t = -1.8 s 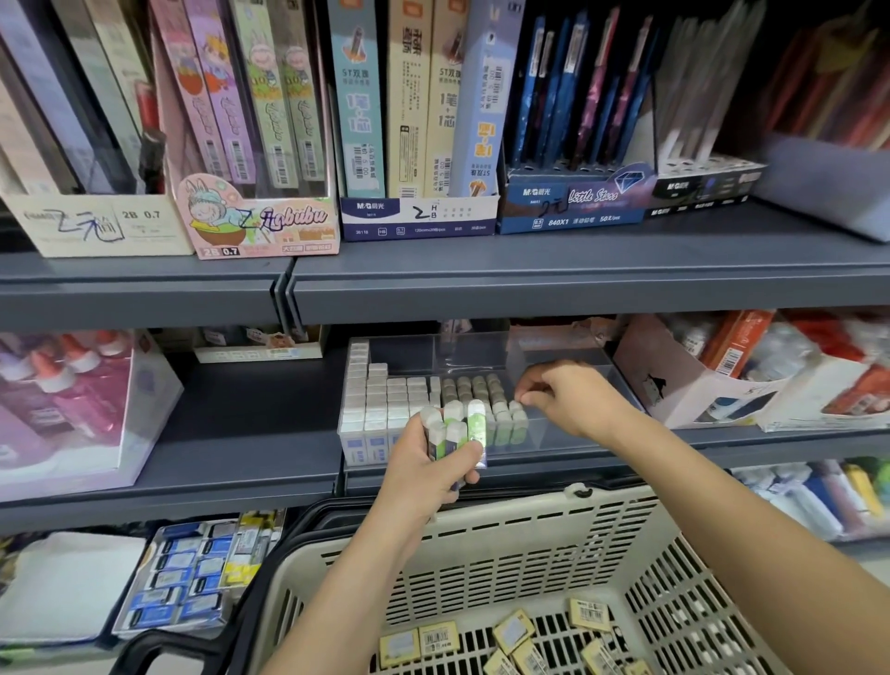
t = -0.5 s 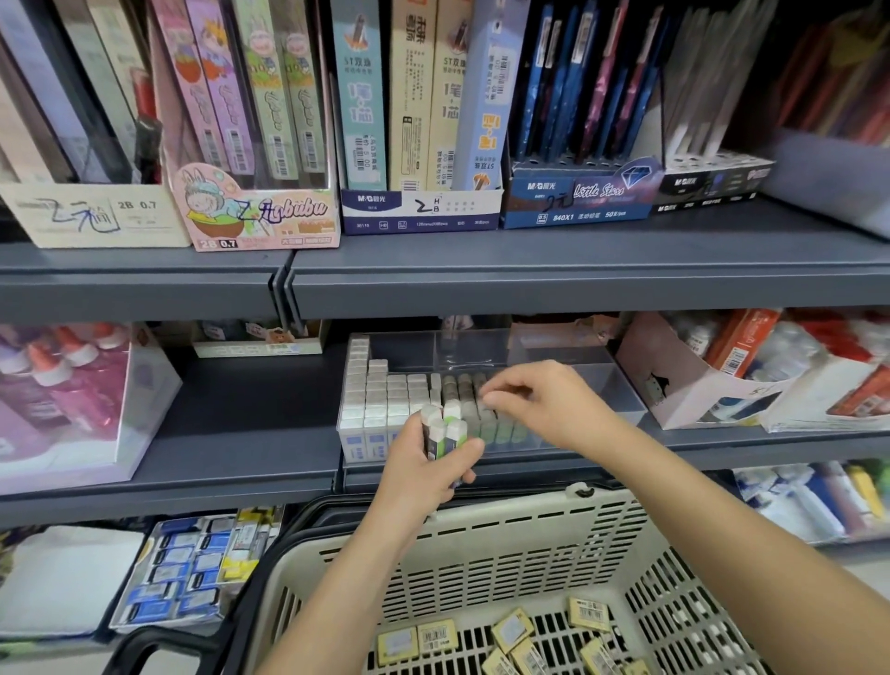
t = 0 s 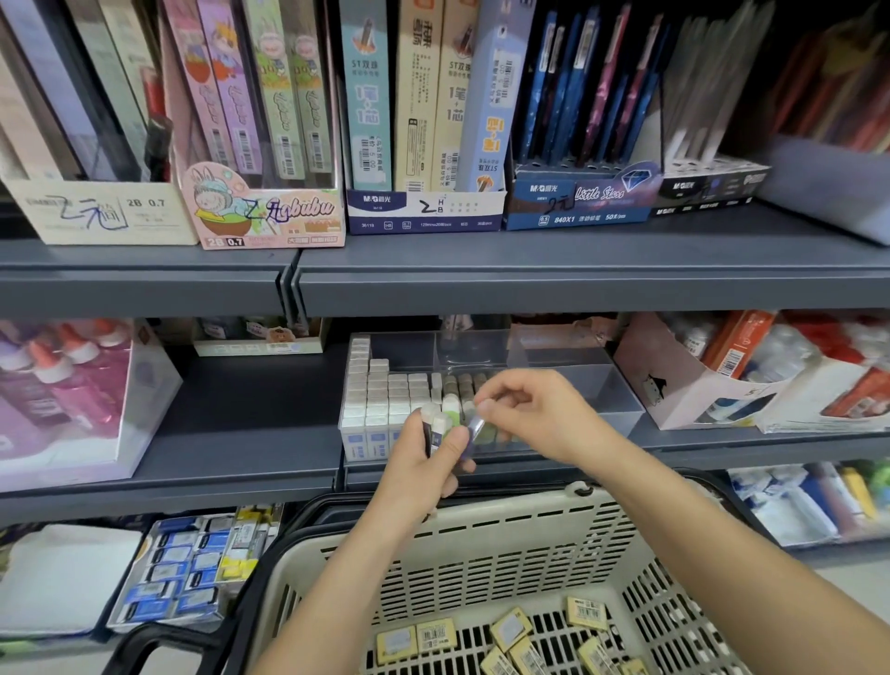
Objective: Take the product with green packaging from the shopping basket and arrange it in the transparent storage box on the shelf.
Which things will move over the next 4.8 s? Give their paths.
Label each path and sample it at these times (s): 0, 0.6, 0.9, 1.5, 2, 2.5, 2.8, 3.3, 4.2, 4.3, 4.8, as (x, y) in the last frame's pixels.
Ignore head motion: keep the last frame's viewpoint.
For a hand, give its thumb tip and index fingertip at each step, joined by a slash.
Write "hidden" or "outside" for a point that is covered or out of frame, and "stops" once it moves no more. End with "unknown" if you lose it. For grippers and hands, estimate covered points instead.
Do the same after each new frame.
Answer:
green and white eraser: (473, 427) (515, 385) (512, 388) (514, 396) (517, 403) (517, 403) (517, 403) (517, 403) (517, 403) (517, 403) hidden
green and white eraser: (451, 411) (448, 414) (452, 417) (481, 403) (519, 357) (513, 369) (511, 381) (512, 385) (515, 394) (515, 394) hidden
green and white eraser: (438, 433) (436, 433) (440, 433) (439, 435) (441, 434) (440, 434) (443, 430) (457, 448) (540, 393) (540, 393) (536, 425)
green and white eraser: (428, 418) (427, 417) (430, 418) (429, 418) (431, 419) (430, 419) (430, 420) (440, 425) (445, 426) (446, 427) (464, 437)
left hand: (465, 430)/(456, 429) (458, 431)/(453, 434) (461, 432)/(458, 434) (463, 431)/(462, 422) (462, 432)/(463, 430) (463, 432)/(462, 431) (460, 441)/(460, 432) (446, 448)/(463, 435) (450, 442)/(470, 431) (450, 442)/(469, 432) (465, 443)/(484, 432)
right hand: (478, 405)/(479, 402) (531, 372)/(510, 377) (522, 377)/(514, 387) (490, 386)/(487, 382) (526, 347)/(519, 342) (523, 357)/(508, 358) (509, 371)/(506, 370) (470, 427)/(455, 413) (539, 382)/(538, 377) (537, 380)/(536, 375) (532, 408)/(526, 403)

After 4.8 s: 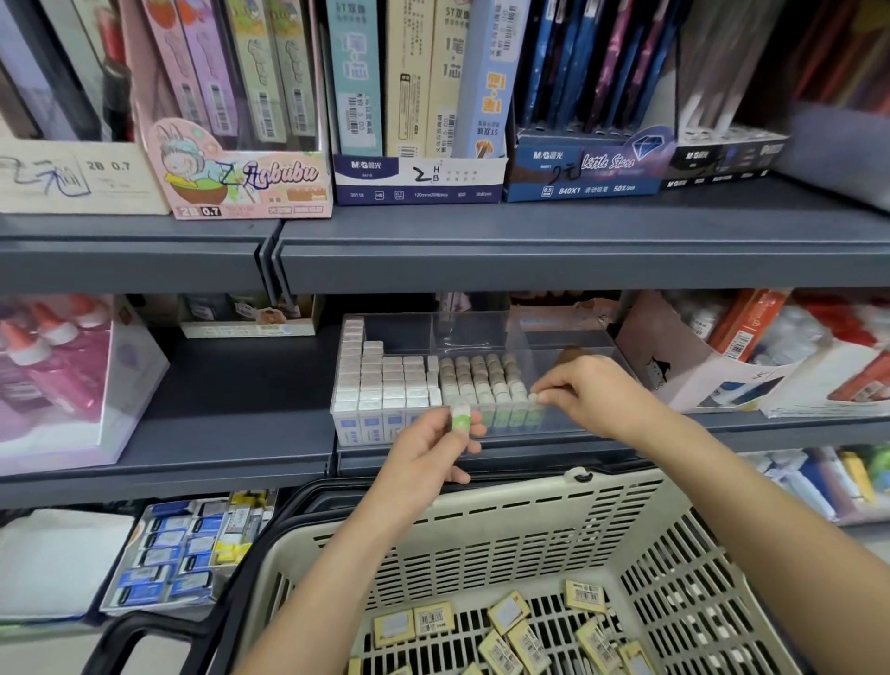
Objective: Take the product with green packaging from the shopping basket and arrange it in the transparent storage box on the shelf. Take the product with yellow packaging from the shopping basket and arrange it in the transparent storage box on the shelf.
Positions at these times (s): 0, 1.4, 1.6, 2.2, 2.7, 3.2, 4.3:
green and white eraser: (460, 422) (533, 349) (531, 350) (526, 366) (526, 370) (530, 387) hidden
left hand: (462, 428)/(482, 416) (383, 404)/(354, 374) (384, 404)/(354, 375) (385, 404)/(354, 374) (385, 404)/(355, 374) (385, 405)/(353, 374) (499, 568)/(500, 543)
right hand: (532, 391)/(525, 387) (542, 339)/(534, 345) (542, 341)/(528, 346) (526, 362)/(520, 363) (521, 367)/(515, 371) (534, 377)/(527, 384) (538, 624)/(526, 593)

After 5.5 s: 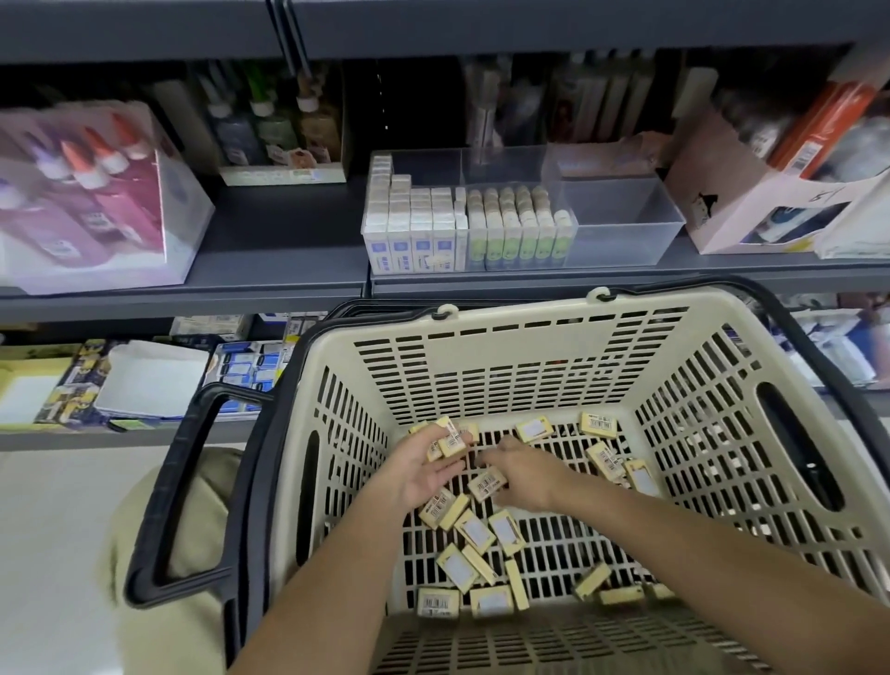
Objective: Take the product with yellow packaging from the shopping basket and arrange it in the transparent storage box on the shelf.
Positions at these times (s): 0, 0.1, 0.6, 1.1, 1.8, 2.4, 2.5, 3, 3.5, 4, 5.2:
yellow eraser: (534, 429) (534, 429) (534, 439) (534, 449) (597, 315) (584, 246) stops
yellow eraser: (487, 483) (489, 488) (480, 444) (474, 439) (517, 336) (512, 297) (525, 282) (599, 215) (584, 223) hidden hidden
yellow eraser: (449, 437) (449, 440) (475, 469) (472, 465) (490, 341) (486, 304) (497, 292) (544, 243) (536, 252) (541, 253) hidden
yellow eraser: (434, 451) (434, 454) (456, 467) (453, 466) (474, 341) (468, 306) (478, 296) (522, 248) (505, 254) (513, 258) (529, 261)
left hand: (457, 437)/(456, 431) (457, 444)/(456, 435) (493, 451)/(493, 449) (488, 447)/(488, 445) (519, 339)/(515, 330) (517, 297)/(511, 292) (535, 282)/(527, 276) (562, 233)/(560, 234) (542, 244)/(543, 229) (550, 246)/(547, 233) (558, 261)/(558, 252)
right hand: (495, 495)/(478, 459) (498, 495)/(481, 469) (493, 446)/(486, 419) (543, 457)/(537, 432) (601, 319)/(594, 307) (597, 220)/(579, 226) (595, 221)/(578, 226) (599, 202)/(591, 195) (591, 207)/(574, 212) (547, 239)/(541, 236) (545, 243)/(540, 237)

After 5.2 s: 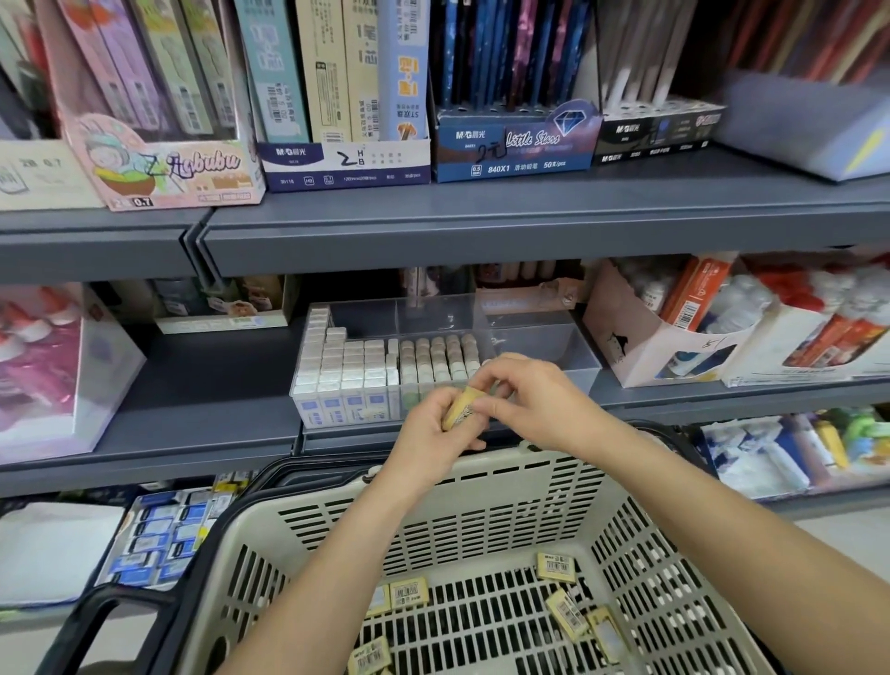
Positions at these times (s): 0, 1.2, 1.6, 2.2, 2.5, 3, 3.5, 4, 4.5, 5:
yellow eraser: (462, 408) (506, 353) stops
yellow eraser: (377, 600) (377, 600) (377, 600) (400, 608) (416, 639) (421, 609) (408, 603) (352, 559) (385, 602) (407, 608)
yellow eraser: (409, 593) (409, 593) (409, 593) (433, 592) (446, 626) (446, 611) (417, 628) (362, 583) (393, 632) (414, 634)
yellow eraser: hidden hidden hidden hidden hidden hidden hidden outside (447, 637) (428, 648)
left hand: (486, 413)/(485, 405) (386, 560)/(390, 558) (358, 618)/(366, 580) (401, 634)/(390, 593) (432, 640)/(414, 609) (424, 582)/(445, 593) (430, 597)/(423, 592) (381, 554)/(367, 549) (418, 607)/(405, 597) (444, 611)/(450, 594)
right hand: (470, 400)/(466, 393) (489, 436)/(493, 455) outside/(396, 649) (441, 612)/(425, 575) (451, 633)/(443, 599) (460, 626)/(442, 595) (435, 627)/(431, 604) outside/(333, 670) (469, 613)/(460, 605) (445, 601)/(432, 589)

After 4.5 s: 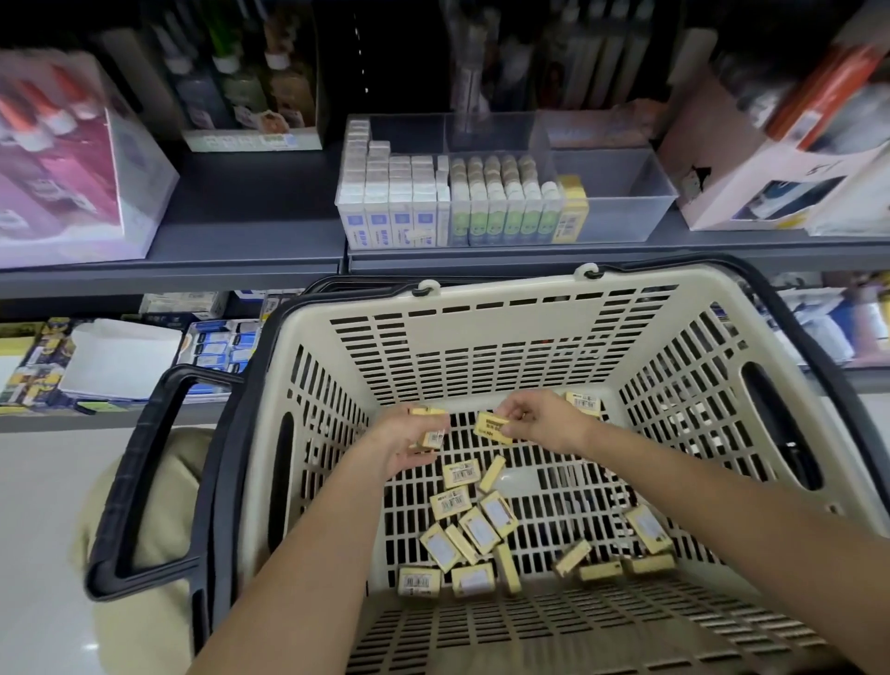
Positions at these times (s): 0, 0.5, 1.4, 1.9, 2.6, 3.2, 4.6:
yellow eraser: (427, 413) (450, 413) (421, 417) (455, 370) (486, 216) stops
yellow eraser: (432, 438) (454, 436) (424, 439) (458, 397) (494, 223) stops
yellow eraser: (492, 427) (479, 423) (443, 423) (485, 381) (519, 235) (519, 240) (595, 224)
yellow eraser: (462, 473) (462, 473) (459, 474) (517, 399) (615, 137) (568, 170) (564, 173)
left hand: (455, 421)/(442, 416) (482, 421)/(486, 412) (453, 420)/(436, 407) (489, 382)/(479, 361) (524, 227)/(515, 201) (526, 230)/(512, 206) (517, 240)/(518, 212)
right hand: (501, 430)/(493, 424) (483, 414)/(471, 405) (471, 469)/(464, 451) (520, 402)/(514, 395) (623, 145)/(609, 133) (578, 157)/(566, 158) (586, 164)/(569, 165)

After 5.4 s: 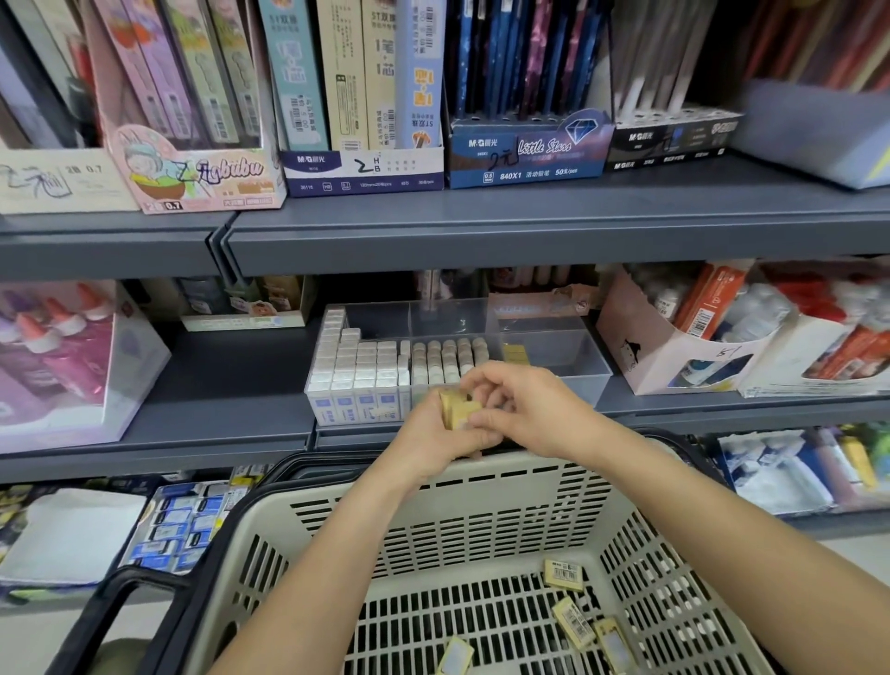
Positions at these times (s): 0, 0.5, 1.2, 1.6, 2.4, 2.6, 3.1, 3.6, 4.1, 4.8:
yellow eraser: (452, 404) (470, 402) (488, 411) (554, 338) (540, 372) stops
yellow eraser: (466, 413) (547, 366) (545, 372) stops
yellow eraser: outside outside outside outside outside outside outside (423, 644) (428, 656) (419, 672)
yellow eraser: (455, 657) (455, 657) (455, 657) (455, 657) (455, 657) (455, 657) (455, 674) (462, 634) (449, 649) (430, 637)
left hand: (498, 433)/(481, 400) (476, 412)/(479, 399) (481, 423)/(486, 400) (405, 418)/(410, 401) (462, 535)/(466, 527) (453, 606)/(449, 593) outside (439, 630)/(435, 623) (439, 593)/(467, 637) (445, 662)/(443, 641)
right hand: (471, 410)/(462, 392) (546, 359)/(539, 351) (492, 395)/(484, 388) (561, 330)/(550, 320) (532, 447)/(524, 445) (490, 601)/(482, 576) (484, 668)/(448, 639) (464, 623)/(464, 628) (454, 649)/(450, 620) outside

